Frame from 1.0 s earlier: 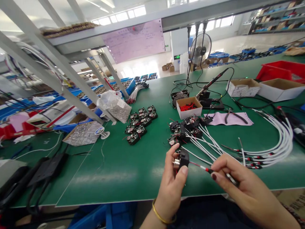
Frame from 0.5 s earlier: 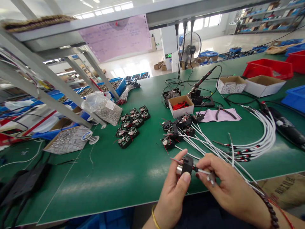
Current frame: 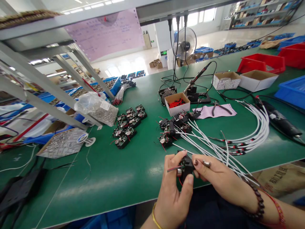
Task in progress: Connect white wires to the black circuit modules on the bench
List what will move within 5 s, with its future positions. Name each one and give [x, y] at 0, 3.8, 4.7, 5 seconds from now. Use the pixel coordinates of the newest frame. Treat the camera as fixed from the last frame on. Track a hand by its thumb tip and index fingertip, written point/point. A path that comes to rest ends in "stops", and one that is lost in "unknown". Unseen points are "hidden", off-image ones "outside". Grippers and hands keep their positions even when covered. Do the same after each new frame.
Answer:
black circuit module: [122, 141] [166, 164] [181, 164] [181, 166]
slim metal hand tool: [206, 163] [225, 173] [208, 174] [204, 178]
left hand: [188, 174]/[186, 153] [159, 159]/[170, 149] [178, 168]/[178, 152] [184, 170]/[182, 154]
right hand: [191, 160]/[197, 178] [206, 173]/[202, 173] [193, 167]/[191, 171] [192, 165]/[191, 174]

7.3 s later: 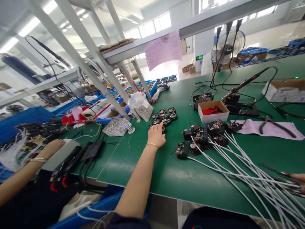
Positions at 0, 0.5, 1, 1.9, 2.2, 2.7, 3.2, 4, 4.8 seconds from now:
black circuit module: [162, 130] hidden hidden [208, 165] [209, 167] [219, 174] [222, 178] [219, 180] [218, 180]
slim metal hand tool: hidden outside outside [266, 200] [269, 199] [257, 196] [253, 203] [245, 208] [264, 211]

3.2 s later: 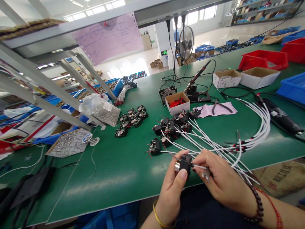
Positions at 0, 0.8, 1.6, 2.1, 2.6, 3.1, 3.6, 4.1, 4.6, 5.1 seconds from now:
black circuit module: [184, 165] [181, 167] [180, 168] [142, 143] [154, 133] stops
white wire with red tip: [239, 156] [239, 158] [237, 163] [190, 174] [193, 158] stops
bunch of white wires: [263, 128] [263, 128] [263, 128] [263, 128] [263, 128] [263, 128] [264, 118] [263, 120] [266, 117] [267, 117]
slim metal hand tool: [206, 176] [202, 182] [212, 179] hidden hidden hidden hidden hidden hidden hidden
left hand: [183, 169]/[186, 154] [181, 175]/[180, 155] [187, 187]/[190, 160] [145, 145]/[146, 133] [155, 148]/[150, 131] unknown
right hand: [198, 165]/[194, 169] [195, 168]/[190, 175] [195, 175]/[185, 181] unknown

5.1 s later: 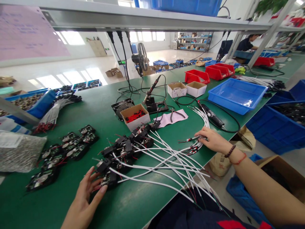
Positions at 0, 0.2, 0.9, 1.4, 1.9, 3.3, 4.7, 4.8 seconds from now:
slim metal hand tool: hidden hidden hidden hidden [201, 166] [200, 153] [195, 149] [195, 149]
left hand: [104, 181]/[94, 166] [105, 182]/[94, 166] [104, 182]/[94, 166] [105, 181]/[95, 166] [105, 181]/[95, 167] [116, 188]/[101, 166] [119, 189]/[104, 167] [119, 189]/[103, 167]
right hand: [199, 139]/[193, 138] [202, 147]/[193, 136] [190, 134]/[188, 131] [192, 147]/[182, 144] [201, 166]/[197, 170] [191, 154]/[190, 154] [189, 151]/[188, 151] [189, 151]/[188, 151]

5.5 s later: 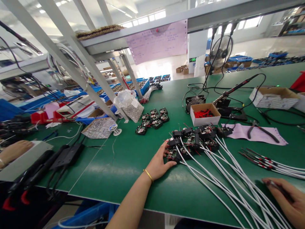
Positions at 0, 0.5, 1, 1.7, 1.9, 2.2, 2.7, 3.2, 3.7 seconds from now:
black circuit module: [141, 130] [141, 129] [137, 128] [185, 165] [192, 169] [198, 174] [206, 181] [210, 185] [209, 187]
white wire with red tip: hidden hidden outside outside [292, 227] [274, 219] [303, 207] [300, 207] outside
slim metal hand tool: [282, 191] [287, 183] [292, 174] outside outside [276, 224] [249, 211] [245, 197] [239, 219]
left hand: [175, 163]/[168, 139] [153, 142]/[151, 134] [148, 122]/[143, 122] [182, 159]/[189, 156] [188, 163]/[195, 158] [189, 167]/[199, 162] [209, 186]/[206, 166] [218, 194]/[214, 170] [216, 194]/[213, 173]

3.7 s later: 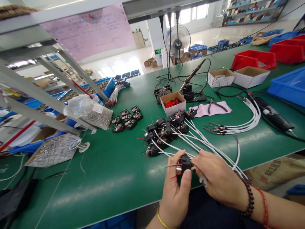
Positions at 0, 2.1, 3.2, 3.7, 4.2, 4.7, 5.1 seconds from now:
black circuit module: [118, 127] [119, 133] [118, 169] [136, 164] [158, 166] [159, 162] [174, 167]
white wire with red tip: hidden hidden hidden hidden [218, 182] [221, 184] [210, 180]
slim metal hand tool: [203, 181] hidden hidden hidden [226, 180] [221, 180] [208, 180]
left hand: [186, 170]/[184, 153] [121, 132]/[116, 131] [104, 170]/[124, 155] [127, 163]/[140, 152] [149, 166]/[159, 152] [163, 168]/[156, 151] [173, 173]/[165, 152]

